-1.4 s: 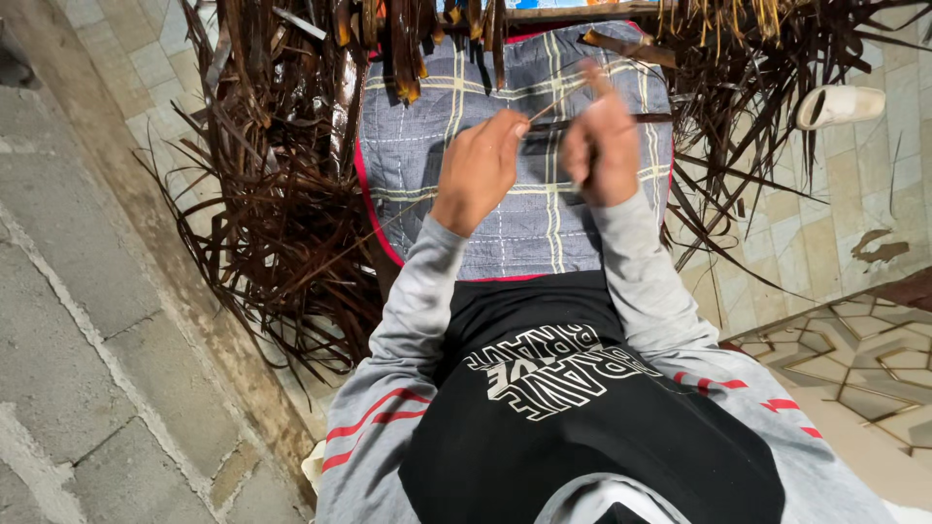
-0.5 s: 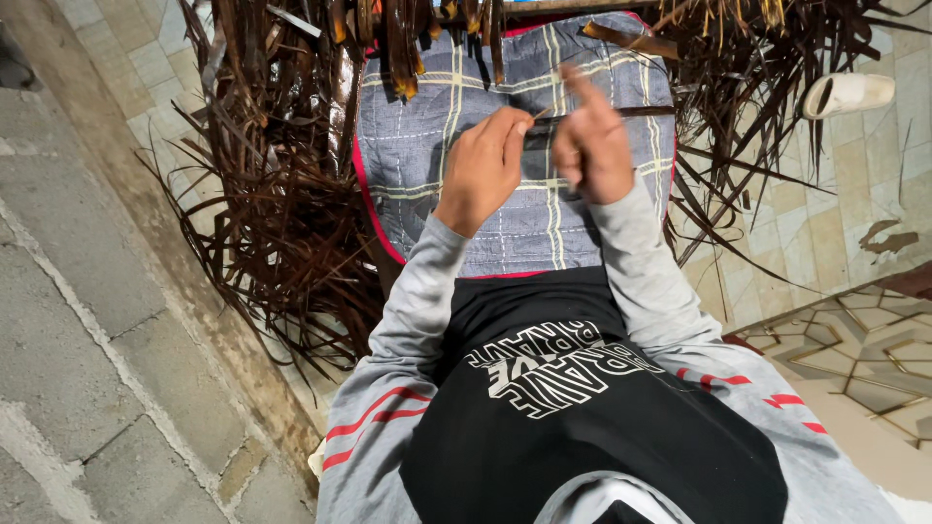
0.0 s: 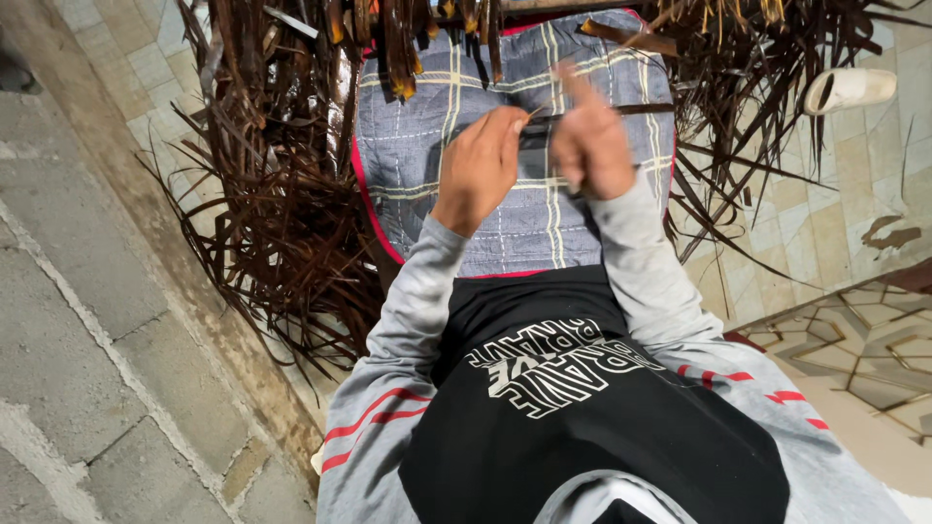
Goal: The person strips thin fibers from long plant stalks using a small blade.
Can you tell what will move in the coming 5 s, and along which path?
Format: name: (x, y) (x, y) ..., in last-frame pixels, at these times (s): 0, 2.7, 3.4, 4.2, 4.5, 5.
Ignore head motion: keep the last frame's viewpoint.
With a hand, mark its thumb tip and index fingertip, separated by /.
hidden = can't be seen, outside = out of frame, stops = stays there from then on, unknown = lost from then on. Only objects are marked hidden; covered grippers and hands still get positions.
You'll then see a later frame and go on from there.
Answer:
small knife with pale handle: hidden (571, 93) (562, 127) (534, 145) (538, 142) (546, 157)
long brown palm leaf stalk: hidden hidden (551, 42) (576, 54) (618, 62) (639, 74)
left hand: (516, 125)/(522, 120) outside (555, 162)/(536, 137) (524, 133)/(532, 140) (526, 136)/(539, 129) (531, 147)/(543, 133)
right hand: (569, 111)/(553, 63) (585, 55)/(549, 58) (579, 125)/(528, 99) (535, 158)/(519, 111) (543, 156)/(524, 117) (551, 170)/(527, 125)

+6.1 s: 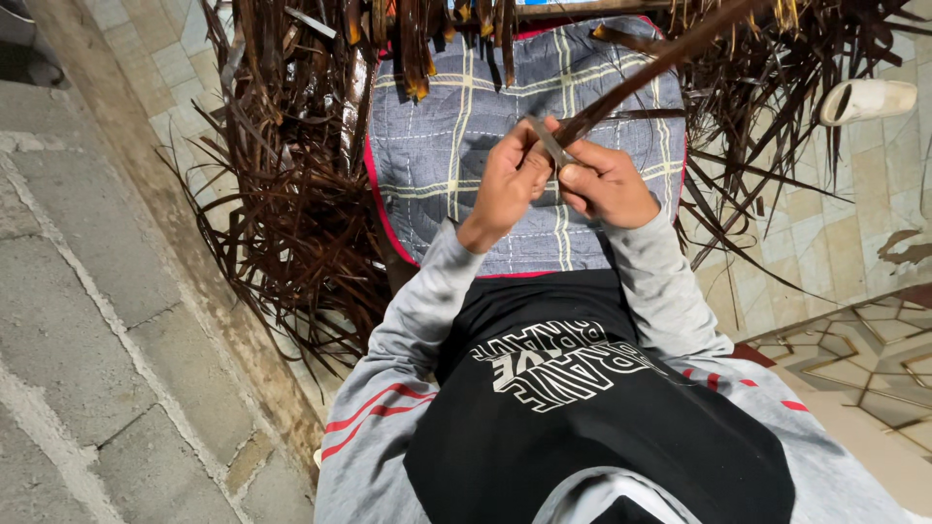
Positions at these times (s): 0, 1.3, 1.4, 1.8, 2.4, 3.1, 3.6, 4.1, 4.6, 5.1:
small knife with pale handle: (559, 156) (615, 132) (613, 130) (631, 99) (653, 78) (637, 82) (678, 81) (711, 86) (699, 103) (810, 55)
long brown palm leaf stalk: (641, 77) (636, 78) (635, 76) (639, 69) (610, 92) (608, 69) (615, 71) (652, 75) (633, 62) (599, 71)
long dark brown leaf strip: hidden hidden hidden (606, 193) (625, 201) (569, 185) (596, 246) (620, 260) (604, 257) (598, 242)
left hand: (545, 138)/(556, 144) (555, 164)/(545, 184) (551, 166)/(539, 185) (520, 146)/(521, 132) (504, 137)/(521, 134) (548, 118)/(549, 90) (544, 114)/(547, 88) (552, 116)/(565, 113) (544, 98)/(556, 91) (523, 103)/(536, 96)
right hand: (564, 168)/(541, 130) (602, 162)/(608, 95) (605, 155)/(612, 89) (624, 124)/(647, 64) (636, 104)/(674, 50) (616, 116)/(640, 66) (673, 99)/(700, 48) (709, 110)/(709, 82) (697, 130)/(725, 74) (781, 80)/(797, 38)

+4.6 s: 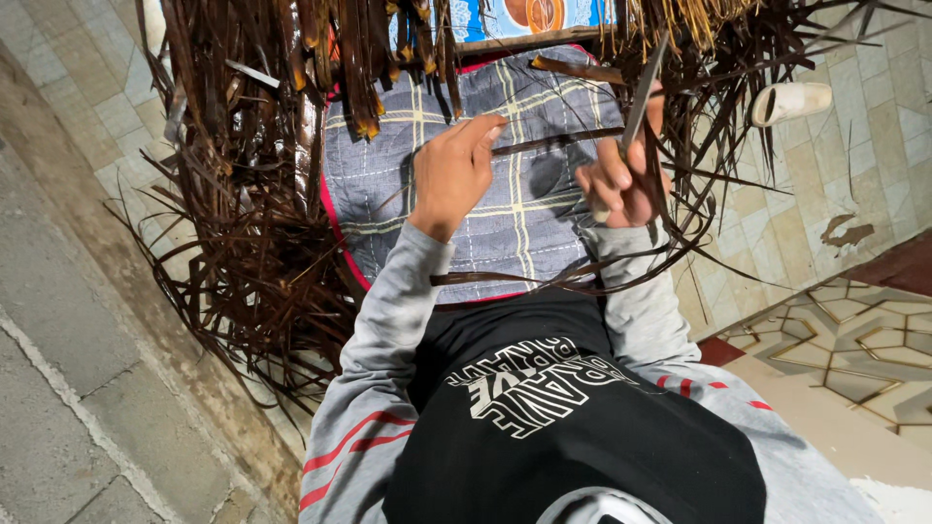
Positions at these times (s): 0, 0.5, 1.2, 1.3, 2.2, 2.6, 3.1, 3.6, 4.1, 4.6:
small knife with pale handle: (633, 125) (724, 76) (724, 110) (763, 108) (631, 125) (514, 183) (644, 121) (520, 191) (540, 179) (514, 186)
long brown palm leaf stalk: (568, 92) (539, 101) (502, 114) (405, 187) (503, 146) (556, 118) (581, 118) (555, 137) (510, 117) (555, 128)
long dark brown leaf strip: (561, 279) (552, 265) (476, 273) stops
left hand: (490, 130)/(501, 123) (470, 137)/(482, 129) (479, 131)/(480, 127) (490, 123)/(494, 124) (433, 177)/(432, 183) (485, 160)/(498, 145) (461, 190)/(459, 188) (504, 188)/(487, 175) (476, 161)/(480, 170) (497, 174)/(503, 157)
right hand: (635, 149)/(653, 98) (703, 99)/(711, 61) (690, 114)/(775, 84) (723, 112)/(808, 97) (607, 133)/(624, 110) (521, 186)/(511, 148) (654, 108)/(676, 64) (524, 191)/(508, 134) (533, 194)/(515, 134) (515, 194)/(501, 145)

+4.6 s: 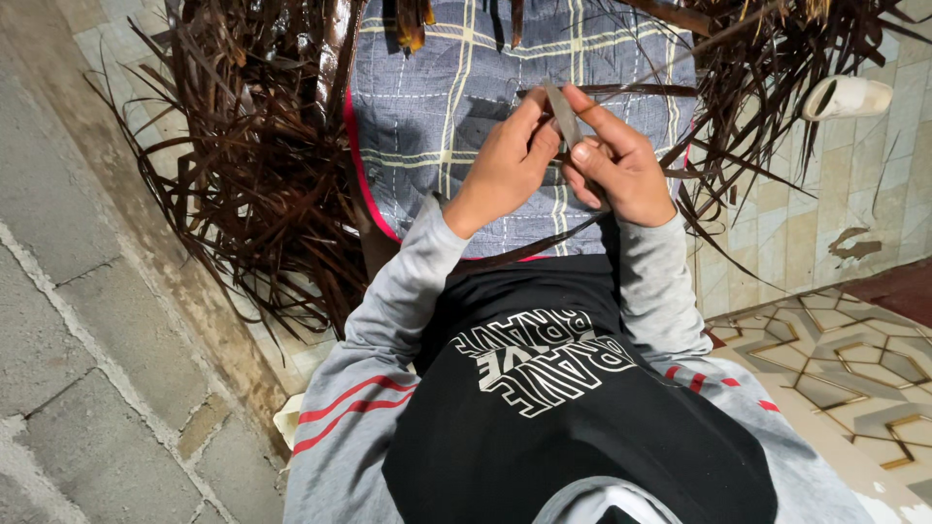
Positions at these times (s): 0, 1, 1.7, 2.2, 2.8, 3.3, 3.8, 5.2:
small knife with pale handle: (574, 141) (637, 106) (606, 111) (641, 99) (658, 100) (632, 103) (669, 93) (652, 92)
long brown palm leaf stalk: (641, 80) (645, 84) (656, 71) (655, 75) (667, 71) (628, 83) (650, 77) (639, 88)
left hand: (559, 123)/(569, 104) (519, 138)/(525, 141) (580, 104)/(593, 98) (546, 130)/(554, 132) (546, 136)/(555, 136) (536, 124)/(542, 115) (500, 109)/(511, 109) (570, 112)/(581, 106)
right hand: (574, 150)/(569, 88) (630, 115)/(632, 59) (603, 117)/(601, 70) (638, 103)/(642, 48) (663, 99)/(652, 48) (629, 105)/(647, 43) (671, 92)/(673, 47) (652, 101)/(653, 52)

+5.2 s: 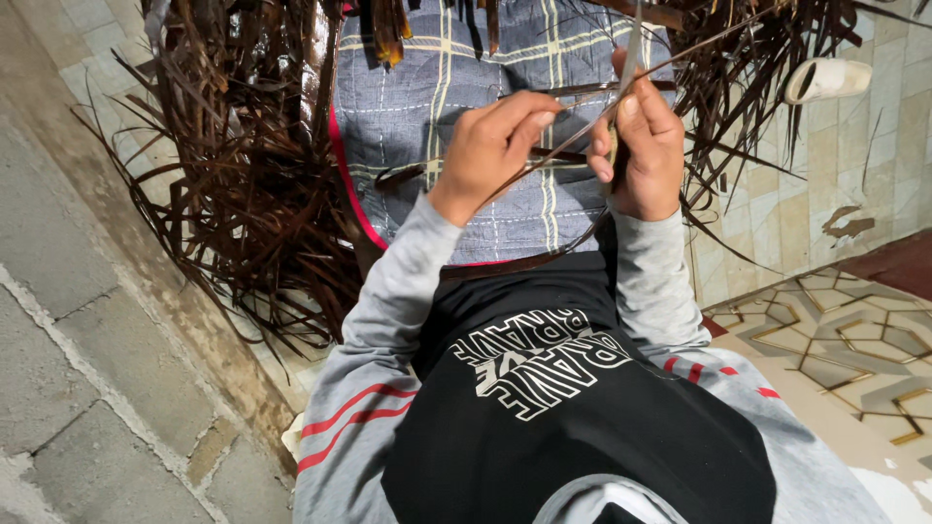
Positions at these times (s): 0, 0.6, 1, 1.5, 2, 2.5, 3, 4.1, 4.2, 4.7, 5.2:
small knife with pale handle: (625, 90) (633, 95) (635, 97) (625, 106) (634, 102) (632, 102) (669, 95) (727, 127) (755, 131) (619, 117) (590, 132)
long brown palm leaf stalk: (612, 87) (617, 92) (616, 95) (607, 92) (610, 91) (609, 91) (609, 91) (545, 52) (520, 50) (583, 91) (622, 92)
left hand: (546, 115)/(556, 108) (559, 113)/(572, 111) (583, 113)/(595, 97) (572, 104)/(581, 94) (573, 103)/(581, 97) (574, 101)/(583, 95) (561, 99)/(569, 92) (509, 64)/(518, 59) (495, 57)/(505, 50) (541, 107)/(546, 100) (538, 124)/(544, 120)
right hand: (625, 99)/(623, 51) (632, 103)/(627, 56) (635, 102)/(630, 56) (625, 115)/(626, 49) (633, 108)/(631, 55) (630, 108)/(629, 55) (670, 98)/(671, 45) (755, 104)/(788, 48) (776, 122)/(833, 68) (629, 103)/(631, 41) (598, 124)/(595, 59)

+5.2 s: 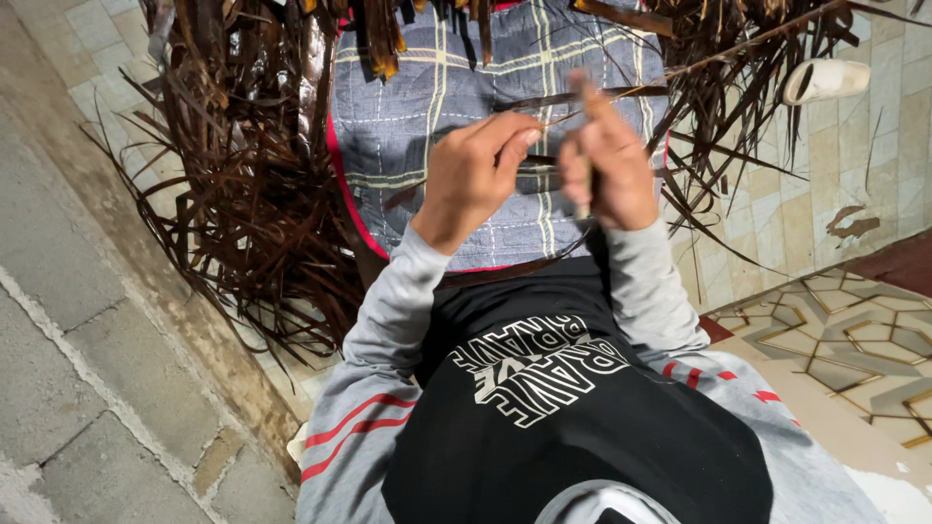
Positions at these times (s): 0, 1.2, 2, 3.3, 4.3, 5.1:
small knife with pale handle: (581, 138) (595, 129) (572, 145) (610, 137) (653, 108) (636, 105)
long brown palm leaf stalk: (612, 99) (580, 111) (602, 93) (600, 108) (654, 88) (630, 90)
left hand: (529, 133)/(535, 128) (541, 132)/(549, 134) (536, 132)/(541, 121) (520, 149)/(524, 143) (544, 147)/(560, 136) (581, 122)/(597, 107)
right hand: (588, 131)/(585, 67) (600, 113)/(593, 62) (573, 142)/(582, 70) (613, 146)/(616, 68) (645, 115)/(640, 61) (626, 114)/(628, 54)

